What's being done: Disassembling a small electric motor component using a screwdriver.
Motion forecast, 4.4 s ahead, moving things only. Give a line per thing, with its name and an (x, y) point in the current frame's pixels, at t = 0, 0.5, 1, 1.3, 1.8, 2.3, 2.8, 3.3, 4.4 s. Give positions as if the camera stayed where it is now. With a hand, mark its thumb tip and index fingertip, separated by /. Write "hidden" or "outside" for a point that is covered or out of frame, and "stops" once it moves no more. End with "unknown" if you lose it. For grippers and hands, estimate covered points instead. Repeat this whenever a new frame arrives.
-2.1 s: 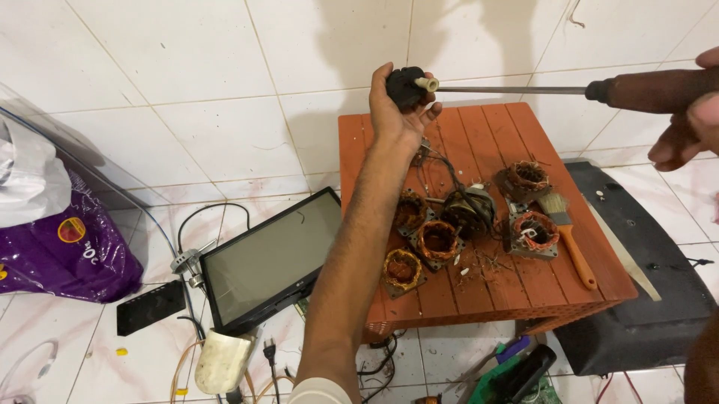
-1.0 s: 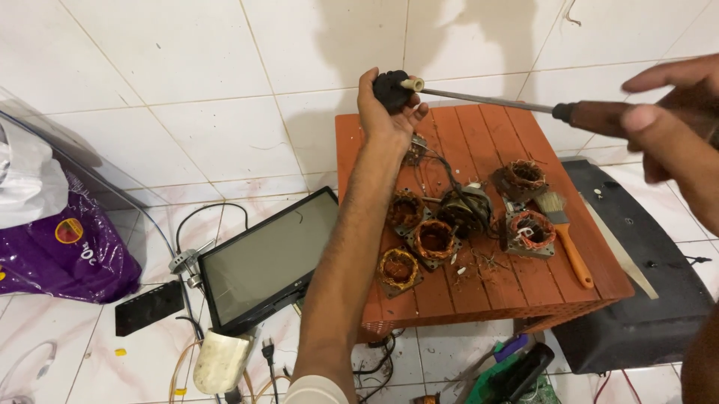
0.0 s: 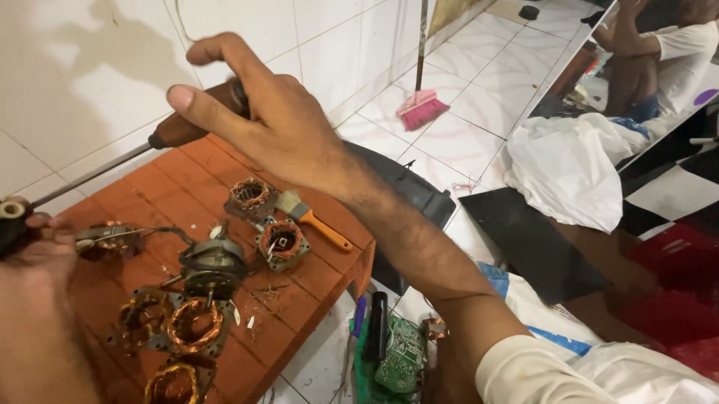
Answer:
long screwdriver with brown handle: (157, 140) (170, 123) (168, 112) (187, 105) (203, 103) (274, 141) (227, 208) (234, 205) (245, 202)
black plastic gearbox housing: (7, 230) (27, 222) (32, 217) (54, 204) (51, 201) (46, 185) (69, 170) (97, 169) (99, 175)
black gearbox cover with white shaft: (12, 211) (34, 207) (61, 203) (82, 189) (80, 187) (87, 188) (115, 177) (136, 175) (136, 181)
left hand: outside/(2, 204) (12, 212)/(19, 198) outside/(19, 202) outside/(53, 184) outside/(61, 178) outside/(46, 152) (5, 141)/(67, 129) (37, 139)/(102, 134) (55, 146)/(96, 140)
right hand: (188, 104)/(189, 63) (199, 92)/(203, 26) (186, 73)/(192, 67) (216, 68)/(210, 72) (224, 53)/(223, 48) (242, 31)/(241, 58) (131, 179)/(129, 163) (150, 169)/(151, 163) (141, 173)/(171, 183)

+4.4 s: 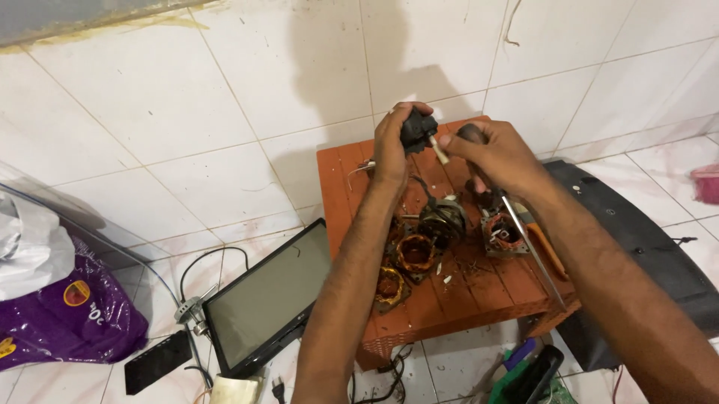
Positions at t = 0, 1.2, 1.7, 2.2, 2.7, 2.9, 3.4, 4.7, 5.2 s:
long screwdriver with brown handle: (502, 196) (513, 196) (512, 202) (514, 212) (502, 216) (498, 214) (502, 214) (496, 210) (501, 208)
black plastic gearbox housing: (415, 130) (404, 123) (406, 135) (383, 153) (361, 217) (362, 224) (336, 213) hidden (360, 210)
black gearbox cover with white shaft: (435, 144) (450, 140) (448, 147) (448, 161) (439, 174) (434, 175) (435, 174) (427, 173) (432, 165)
small round greasy gear: hidden (406, 143) hidden hidden hidden hidden (387, 238) hidden (374, 175)
motor stator with copper windings: (385, 234) (385, 234) (385, 234) (385, 234) (385, 234) (381, 233) (355, 215) (366, 210) (366, 210)
left hand: (406, 102)/(427, 106) (382, 98)/(411, 103) (384, 110)/(412, 114) (374, 128)/(390, 130) (384, 210)/(377, 210) (379, 225)/(369, 215) (353, 203)/(350, 204) (396, 227)/(385, 229) (385, 188)/(388, 173)
right hand: (446, 140)/(457, 156) (463, 149)/(466, 153) (461, 158)/(466, 163) (458, 170)/(465, 171) (450, 182)/(453, 180) (447, 183)/(450, 180) (448, 182)/(451, 179) (441, 182)/(441, 179) (447, 175)/(447, 171)

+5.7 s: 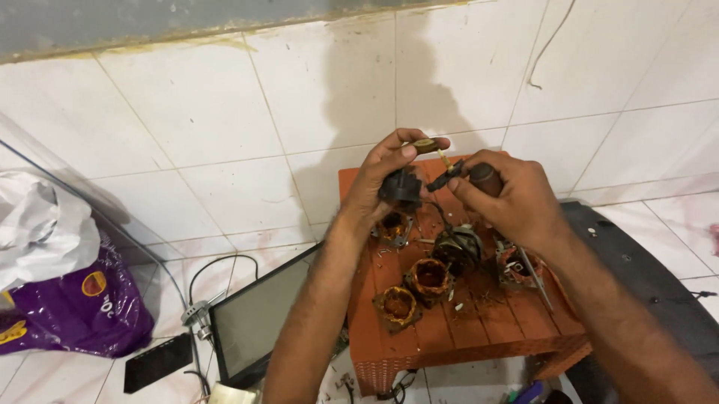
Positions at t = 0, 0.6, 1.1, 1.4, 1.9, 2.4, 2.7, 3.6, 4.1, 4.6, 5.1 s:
long screwdriver with brown handle: (512, 236) (530, 240) (527, 239) (520, 247) (513, 247) (512, 248) (510, 248) (516, 245) (522, 245) (529, 239) (522, 220)
black plastic gearbox housing: (400, 189) (412, 198) (407, 186) (402, 168) (418, 171) (426, 170) (432, 171) (448, 165) (451, 160) (460, 154) (469, 137)
black gearbox cover with white shaft: (445, 176) (454, 180) (455, 182) (444, 197) (435, 200) (436, 196) (433, 196) (442, 190) (447, 186) (460, 179) (475, 162)
small round greasy gear: (425, 145) (448, 157) (456, 161) (440, 179) (428, 185) (433, 184) hidden hidden hidden hidden hidden
left hand: (410, 151)/(420, 137) (432, 164)/(440, 150) (416, 144)/(431, 142) (373, 130)/(400, 137) (381, 136)/(414, 143) (391, 129)/(424, 141) (401, 129)/(430, 142) (440, 136)/(442, 138) (445, 130)/(454, 132) (453, 136)/(461, 120) (453, 125)/(467, 113)
right hand: (458, 188)/(463, 182) (469, 188)/(472, 185) (471, 190)/(471, 187) (458, 207)/(461, 203) (449, 209)/(455, 211) (447, 203)/(459, 210) (445, 202)/(459, 210) (455, 189)/(467, 195) (461, 187)/(471, 191) (472, 183)/(484, 181) (482, 164)/(498, 159)

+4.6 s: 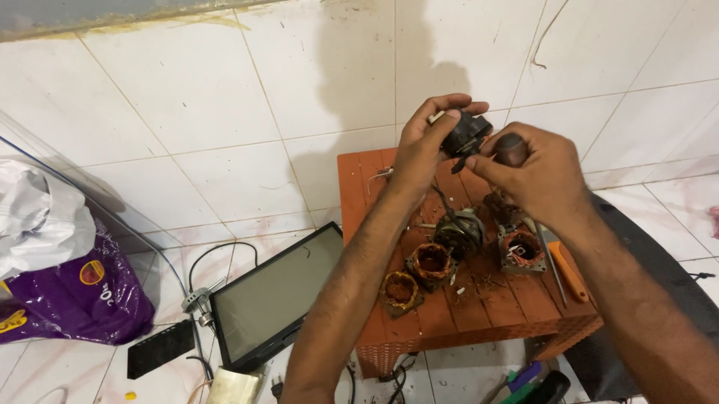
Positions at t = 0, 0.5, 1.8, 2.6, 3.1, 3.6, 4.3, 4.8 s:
long screwdriver with brown handle: (535, 222) (529, 203) (550, 202) (518, 206) (527, 205) (526, 206) (536, 201) (533, 203)
black plastic gearbox housing: (464, 134) (474, 115) (456, 105) (450, 104) (444, 105) (452, 107) (444, 109) (448, 111)
black gearbox cover with white shaft: (464, 160) (480, 142) (478, 116) (468, 127) (476, 123) (474, 127) (485, 124) (482, 128)
small round greasy gear: hidden hidden hidden (454, 117) (462, 115) (459, 116) (469, 113) (469, 118)
left hand: (457, 114)/(466, 97) (458, 102)/(472, 89) (471, 111)/(453, 90) (428, 91)/(449, 90) (419, 93)/(446, 91) (425, 92)/(456, 89) (415, 98)/(446, 92) (421, 97)/(447, 95)
right hand: (476, 164)/(489, 162) (488, 144)/(505, 138) (501, 128)/(510, 131) (482, 141)/(497, 130) (496, 133)/(511, 127) (491, 131)/(507, 126) (508, 125)/(522, 121) (504, 129)/(517, 124)

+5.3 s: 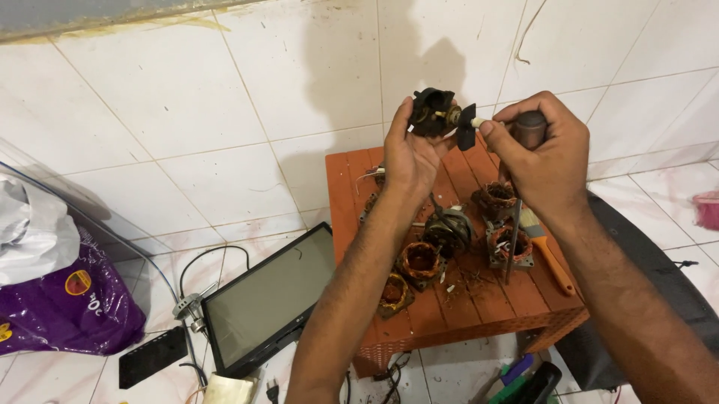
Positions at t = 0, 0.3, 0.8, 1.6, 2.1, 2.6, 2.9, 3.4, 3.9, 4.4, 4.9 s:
long screwdriver with brown handle: (519, 199) (514, 201) (508, 205) (508, 204) (503, 206) (505, 204) (507, 205) (505, 204) (505, 202) (509, 201) (511, 200)
black plastic gearbox housing: (433, 112) (438, 113) (438, 113) (438, 114) (435, 116) (433, 112) (432, 106) (433, 103) (435, 99) (444, 94) (443, 96)
black gearbox cover with white shaft: (467, 126) (461, 129) (455, 132) (457, 128) (451, 133) (455, 130) (459, 130) (460, 128) (466, 118) (469, 112) (470, 112)
small round greasy gear: (453, 117) (447, 119) (440, 122) (443, 119) (439, 123) (444, 116) (445, 115) (446, 113) (448, 111) (458, 105) (457, 107)
left hand: (404, 98)/(429, 98) (411, 99)/(435, 97) (412, 99)/(444, 97) (410, 100)/(436, 98) (410, 102)/(433, 103) (434, 102)/(429, 96) (454, 108)/(433, 94) (462, 106)/(438, 87) (464, 115)/(438, 82) (467, 120)/(446, 85) (471, 120)/(441, 77)
right hand: (490, 126)/(503, 121) (482, 129)/(495, 124) (473, 133)/(486, 129) (479, 127)/(493, 124) (468, 133)/(482, 131) (477, 132)/(487, 131) (479, 131)/(488, 131) (479, 132)/(487, 131) (476, 133)/(487, 132) (481, 131)/(496, 128) (483, 129)/(495, 128)

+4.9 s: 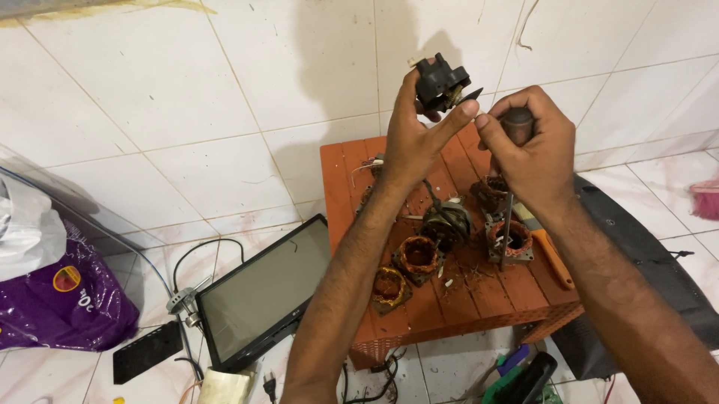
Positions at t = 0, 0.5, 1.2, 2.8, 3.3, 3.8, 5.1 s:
long screwdriver with brown handle: (510, 192) (511, 193) (509, 194) hidden (558, 179) (547, 196) (547, 200)
black plastic gearbox housing: (440, 83) (442, 82) (447, 77) hidden hidden hidden (455, 183)
black gearbox cover with white shaft: (469, 100) (471, 98) (471, 102) hidden hidden hidden (446, 214)
left hand: (470, 109)/(438, 64) (473, 106)/(445, 72) (466, 109)/(434, 73) (75, 300)/(116, 278) (404, 140)/(428, 149) (449, 123)/(464, 139) (444, 211)/(450, 176)

